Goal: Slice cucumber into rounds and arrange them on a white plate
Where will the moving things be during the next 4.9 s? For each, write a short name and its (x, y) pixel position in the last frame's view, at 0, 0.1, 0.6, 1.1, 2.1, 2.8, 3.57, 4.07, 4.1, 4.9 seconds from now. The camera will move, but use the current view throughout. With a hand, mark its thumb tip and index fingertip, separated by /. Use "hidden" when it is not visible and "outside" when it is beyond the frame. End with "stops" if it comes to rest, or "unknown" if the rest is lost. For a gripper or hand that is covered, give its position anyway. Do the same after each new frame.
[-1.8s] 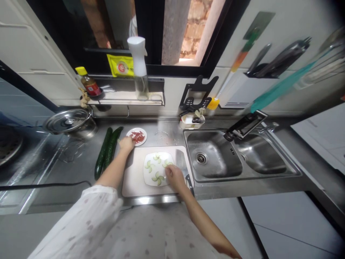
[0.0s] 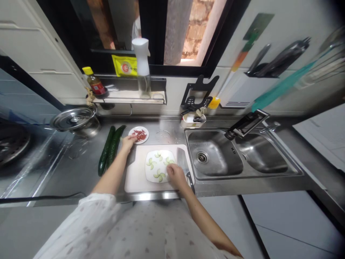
small red chili piece: hidden hidden (137, 139) (153, 145) (159, 154) (166, 162) stops
left hand: (139, 137)/(138, 136) (139, 136)/(137, 136) (141, 137)/(140, 135) (154, 145)/(152, 142) (161, 157)/(159, 153) (163, 163)/(165, 160) (166, 162)/(166, 161) stops
right hand: (169, 168)/(168, 171) (169, 168)/(168, 172) (168, 167)/(167, 172) (163, 155)/(160, 154) (168, 158)/(166, 159) (171, 163)/(170, 164) stops

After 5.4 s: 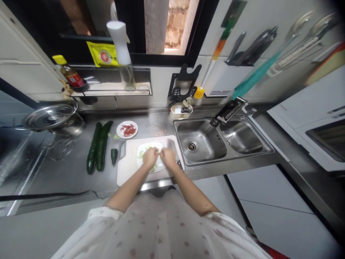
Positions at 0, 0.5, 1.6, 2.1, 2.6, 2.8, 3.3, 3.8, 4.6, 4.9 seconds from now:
left hand: (157, 152)/(157, 152) (157, 151)/(158, 152) (130, 134)/(130, 131) (134, 131)/(131, 131) (131, 131)/(131, 130) (131, 131)/(130, 130) (130, 133)/(131, 133) (133, 132)/(132, 133) (131, 132)/(131, 132) (130, 131)/(130, 133)

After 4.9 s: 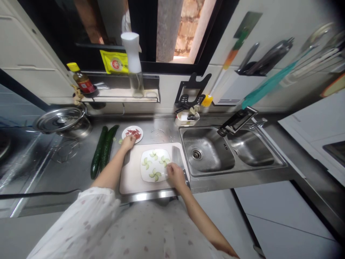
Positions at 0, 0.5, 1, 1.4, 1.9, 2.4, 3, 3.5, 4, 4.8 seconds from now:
small red chili piece: hidden hidden hidden hidden hidden (139, 140) (146, 149) (149, 155) (153, 171) (154, 173)
right hand: (169, 167)/(167, 169) (168, 167)/(166, 169) (168, 167)/(165, 169) (167, 166)/(164, 169) (167, 166)/(165, 169) (160, 159)/(158, 160) (149, 149)/(148, 149) (152, 156)/(151, 157) (157, 171)/(158, 174) (156, 173)/(157, 175)

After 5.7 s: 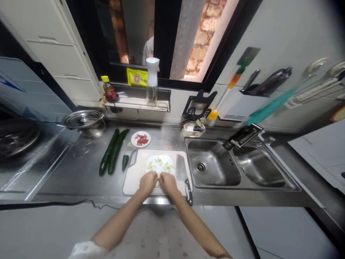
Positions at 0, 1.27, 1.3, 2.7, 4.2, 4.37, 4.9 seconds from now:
small red chili piece: hidden hidden hidden hidden hidden (145, 137) (152, 143)
left hand: (157, 177)/(157, 178) (141, 146)/(141, 145) (141, 145)/(141, 144) (144, 145)/(145, 143) (145, 139)/(145, 139) (146, 137)/(146, 138) (152, 142)/(152, 144)
right hand: (161, 177)/(161, 179) (165, 173)/(163, 175) (166, 173)/(163, 175) (168, 171)/(166, 174) (167, 170)/(165, 174) (166, 169)/(164, 172) (159, 151)/(157, 151)

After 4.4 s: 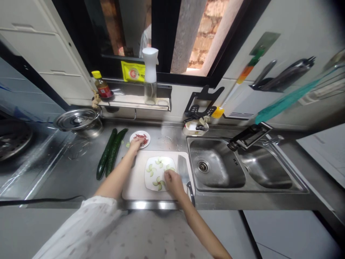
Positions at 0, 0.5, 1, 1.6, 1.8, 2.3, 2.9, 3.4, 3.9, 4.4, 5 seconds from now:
small red chili piece: (144, 138) (151, 146) (151, 153) (151, 161) (152, 166) stops
left hand: (145, 138)/(146, 138) (152, 145)/(151, 146) (152, 152)/(151, 152) (148, 161)/(148, 161) (147, 164)/(147, 164) (147, 168)/(147, 167) stops
right hand: (166, 174)/(164, 176) (159, 155)/(157, 155) (155, 153)/(153, 155) (154, 161)/(153, 163) (154, 166)/(154, 168) stops

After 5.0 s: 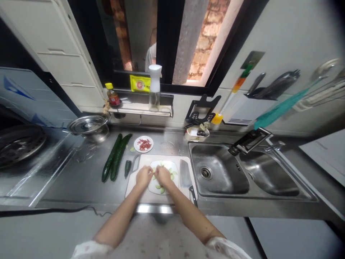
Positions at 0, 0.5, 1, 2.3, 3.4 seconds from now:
left hand: (152, 172)/(152, 172) (152, 172)/(152, 172) (145, 171)/(146, 169) (149, 186)/(149, 179) (148, 187)/(144, 173)
right hand: (157, 171)/(156, 172) (157, 171)/(157, 172) (169, 169)/(167, 170) (174, 191)/(177, 185) (177, 189)/(179, 181)

